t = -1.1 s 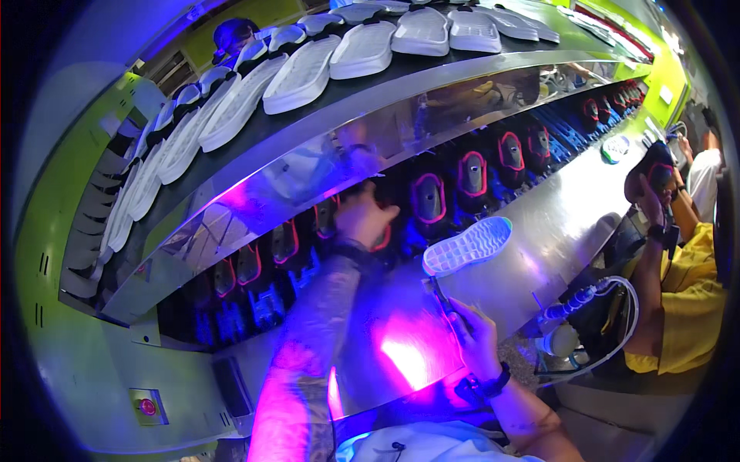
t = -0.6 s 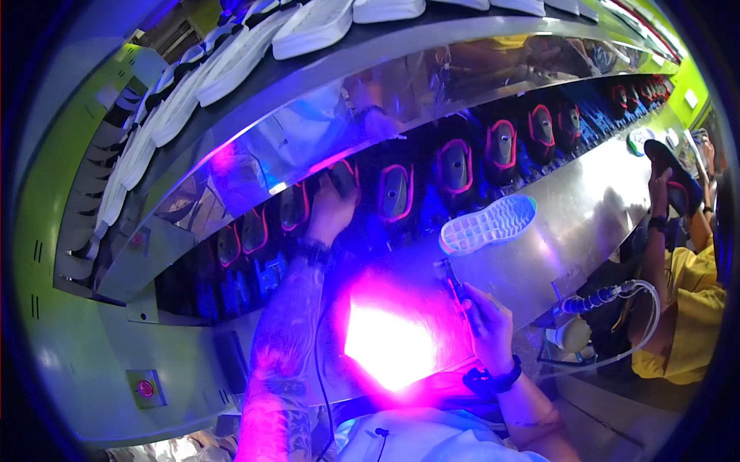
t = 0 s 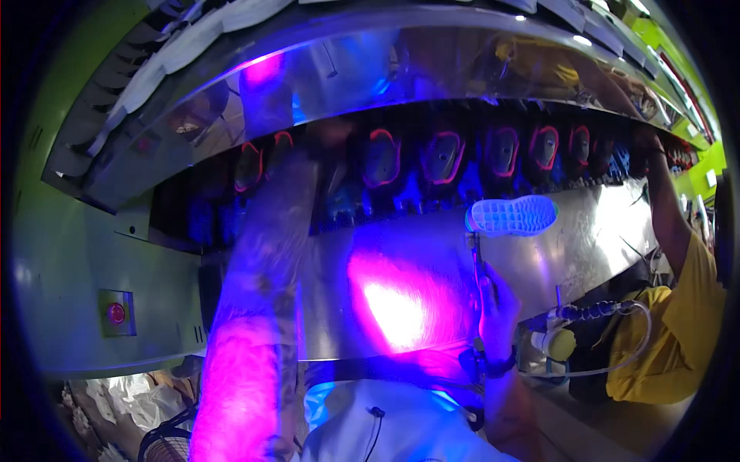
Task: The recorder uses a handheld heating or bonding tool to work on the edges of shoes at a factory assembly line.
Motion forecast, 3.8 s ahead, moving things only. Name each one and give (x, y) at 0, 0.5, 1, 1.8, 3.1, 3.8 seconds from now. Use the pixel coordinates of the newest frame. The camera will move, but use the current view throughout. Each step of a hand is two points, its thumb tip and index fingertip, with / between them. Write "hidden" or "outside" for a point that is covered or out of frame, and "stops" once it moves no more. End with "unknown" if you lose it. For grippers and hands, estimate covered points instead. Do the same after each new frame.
black shoe upper with red trim: (327, 156) (257, 290) (418, 395) (341, 374) (334, 374) (339, 359)
handheld glue brush tool with hose: (478, 271) (478, 263) (487, 264) (376, 317) (393, 396) (439, 387)
left hand: (339, 93)/(331, 88) (291, 335)/(236, 253) (430, 416)/(450, 393) (352, 435)/(362, 448) (360, 437)/(348, 441) (383, 385)/(344, 340)
right hand: (481, 279)/(483, 265) (481, 276)/(482, 261) (488, 277)/(489, 260) (386, 327)/(383, 310) (404, 409)/(403, 389) (457, 403)/(453, 390)

